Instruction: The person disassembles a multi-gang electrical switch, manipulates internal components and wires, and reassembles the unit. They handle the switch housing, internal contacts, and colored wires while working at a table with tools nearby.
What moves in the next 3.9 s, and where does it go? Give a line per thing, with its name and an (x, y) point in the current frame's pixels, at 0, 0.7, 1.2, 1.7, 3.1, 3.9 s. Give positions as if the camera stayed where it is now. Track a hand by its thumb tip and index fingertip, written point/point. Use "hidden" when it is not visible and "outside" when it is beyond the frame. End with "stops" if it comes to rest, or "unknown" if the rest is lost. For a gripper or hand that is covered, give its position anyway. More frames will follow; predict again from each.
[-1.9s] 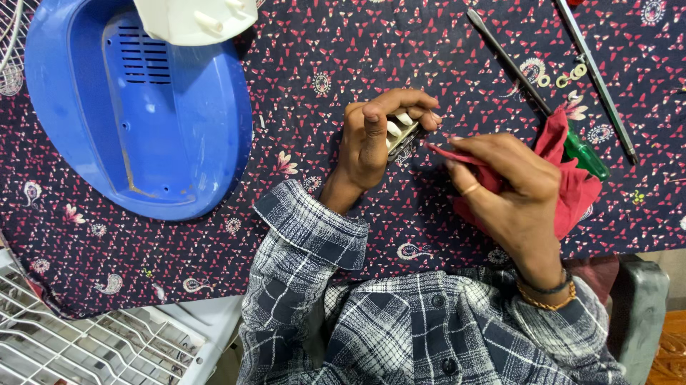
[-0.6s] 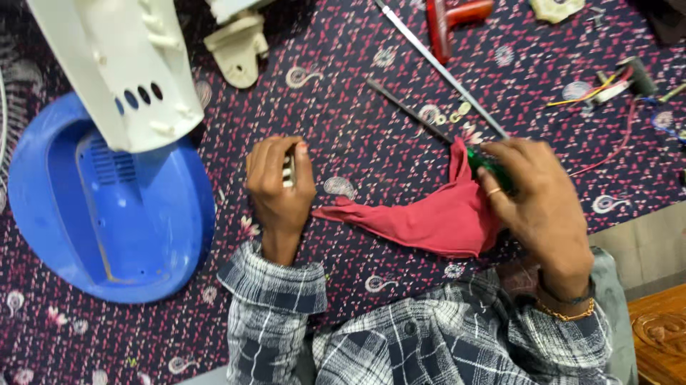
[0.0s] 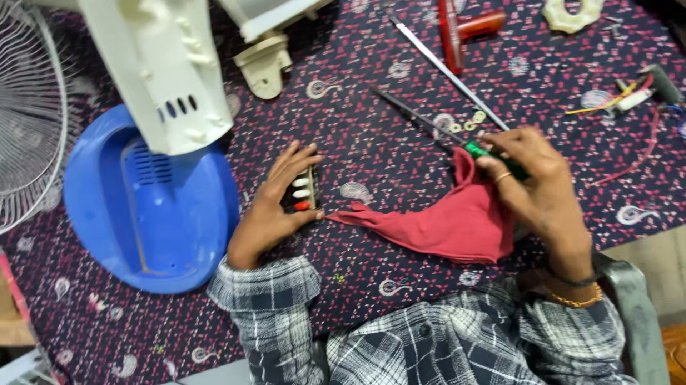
push-button switch with white and red keys: (307, 190) (314, 160) (337, 176) (349, 193) (365, 180) (366, 190)
green-handled screwdriver: (476, 151) (472, 6) (435, 58) stops
left hand: (321, 218)/(321, 159) (334, 184)/(300, 168) (350, 182)/(327, 161) (369, 204)/(337, 184) (323, 180)/(328, 159) (343, 202)/(327, 169)
right hand: (483, 162)/(483, 138) (495, 41)/(485, 36) (363, 198)/(352, 162) (371, 194)/(359, 171) (396, 168)/(381, 162) (383, 207)/(367, 174)

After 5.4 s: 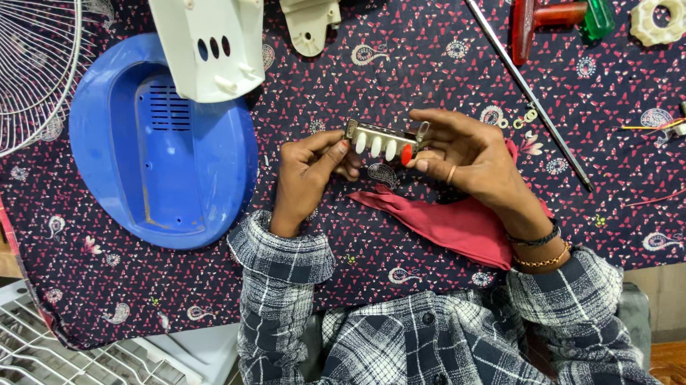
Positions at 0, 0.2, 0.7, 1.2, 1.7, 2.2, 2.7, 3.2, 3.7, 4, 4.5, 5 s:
push-button switch with white and red keys: (384, 141) (387, 139) (392, 137) (395, 132) (401, 134) (398, 136) (411, 156) (413, 158) (390, 141) (395, 143) (417, 123) (462, 132)
white plastic fan stand housing: (211, 36) (211, 36) (211, 36) (211, 36) (211, 36) (211, 36) (211, 36) (211, 36) (211, 36) (211, 36) outside outside
left hand: (345, 143)/(357, 135) (345, 143)/(356, 134) (347, 147)/(358, 130) (349, 148)/(359, 125) (358, 153)/(371, 129) (359, 154)/(371, 132) (370, 167)/(381, 152) (367, 168)/(377, 155) (347, 141)/(361, 135) (356, 145)/(369, 138) outside (170, 42)/outside
right hand: (420, 166)/(413, 114) (420, 162)/(414, 110) (421, 154)/(419, 102) (426, 151)/(424, 98) (429, 149)/(425, 96) (432, 149)/(427, 98) (435, 143)/(422, 108) (440, 140)/(436, 122) (433, 151)/(432, 109) (430, 154)/(431, 108) (452, 128)/(454, 82) (516, 134)/(512, 72)

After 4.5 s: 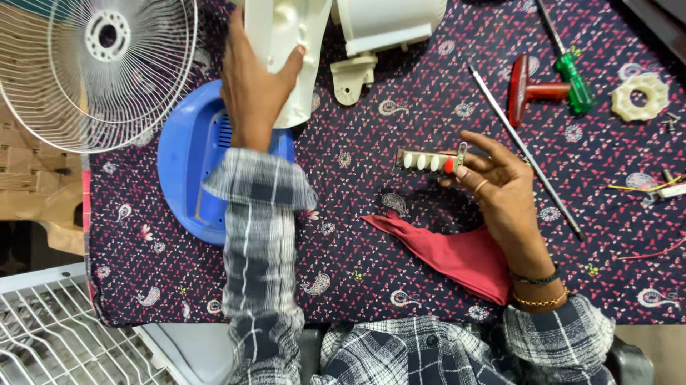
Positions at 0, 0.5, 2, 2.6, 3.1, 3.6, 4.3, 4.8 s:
push-button switch with white and red keys: (431, 161) (465, 168) (484, 171) (424, 179) (437, 172) (416, 230) (413, 216) (412, 221)
white plastic fan stand housing: (285, 45) (241, 30) (379, 102) (382, 102) (362, 121) (388, 101) stops
left hand: (293, 51)/(239, 12) (267, 84)/(241, 48) (418, 158)/(398, 132) (409, 171)/(403, 158) (392, 185)/(348, 148) (402, 211)/(420, 208) (384, 203)/(409, 208) (362, 192)/(413, 206)
right hand: (460, 168)/(463, 133) (506, 172)/(505, 127) (465, 185)/(487, 154) (448, 189)/(432, 161) (437, 193)/(443, 163) (430, 257)/(429, 206) (446, 230)/(462, 195) (439, 244)/(462, 198)

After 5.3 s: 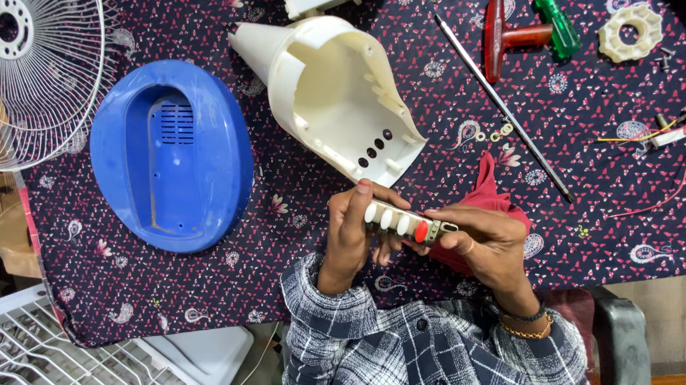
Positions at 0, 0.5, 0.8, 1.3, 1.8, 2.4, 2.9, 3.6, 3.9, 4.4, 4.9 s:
push-button switch with white and red keys: (401, 222) (412, 222) (435, 206) (451, 226) (464, 239) (449, 198) (449, 197) (427, 191) (418, 191) (438, 200) (416, 214)
left hand: (360, 182)/(403, 207) (373, 184)/(418, 204) (422, 236)/(413, 181) (428, 266)/(422, 220) (422, 275)/(434, 232) (425, 237)/(417, 197) (432, 240)/(414, 223) (415, 223)/(408, 240) (411, 222)/(412, 240) (403, 237)/(406, 228) (397, 224)/(405, 210)
right hand: (446, 238)/(436, 213) (459, 225)/(436, 216) (478, 209)/(451, 195) (496, 212)/(463, 212) (503, 221)/(471, 223) (461, 207)/(454, 186) (448, 205)/(448, 183) (429, 203)/(430, 174) (421, 208)/(422, 169) (450, 193)/(423, 186) (438, 220)/(420, 189)

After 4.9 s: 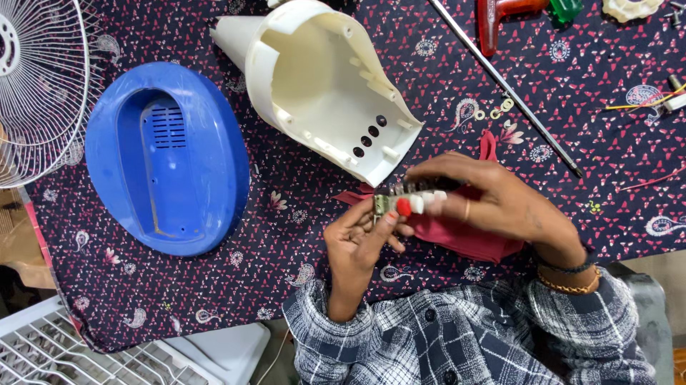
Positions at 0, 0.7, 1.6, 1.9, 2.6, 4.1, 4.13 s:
push-button switch with white and red keys: (409, 203) (401, 171) (394, 168) (408, 158) (412, 153) (422, 191) (421, 192)
left hand: (391, 215)/(398, 200) (367, 213)/(372, 199) (350, 199)/(350, 188) (357, 197)/(353, 187) (365, 197)/(348, 187) (367, 223)/(396, 194) (368, 223)/(396, 194)
right hand: (431, 209)/(412, 178) (429, 179)/(405, 159) (412, 171)/(406, 164) (430, 160)/(417, 153) (434, 162)/(425, 155) (431, 188)/(427, 189) (432, 187)/(427, 188)

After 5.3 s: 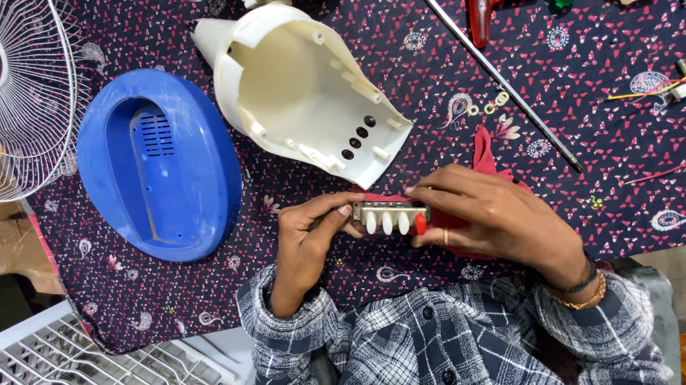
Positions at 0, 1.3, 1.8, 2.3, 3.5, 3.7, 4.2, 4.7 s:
push-button switch with white and red keys: (390, 218) (386, 212) (381, 233) (387, 254) (375, 148) (390, 149) (521, 178) (496, 192)
white plastic fan stand housing: (294, 83) (294, 83) (294, 83) (294, 83) (297, 84) (323, 70) (605, 198) (598, 207)
left hand: (345, 208)/(361, 195) (341, 207)/(352, 194) (346, 207)/(361, 199) (372, 216)/(389, 209) (312, 159)/(291, 131) (346, 168)/(327, 144) (578, 305)/(601, 274) (564, 318)/(580, 286)
right hand: (425, 239)/(412, 192) (422, 228)/(417, 189) (448, 251)/(409, 224) (425, 261)/(399, 220) (389, 148)/(385, 140) (410, 149)/(404, 138) (460, 166)/(456, 147) (478, 184)/(478, 162)

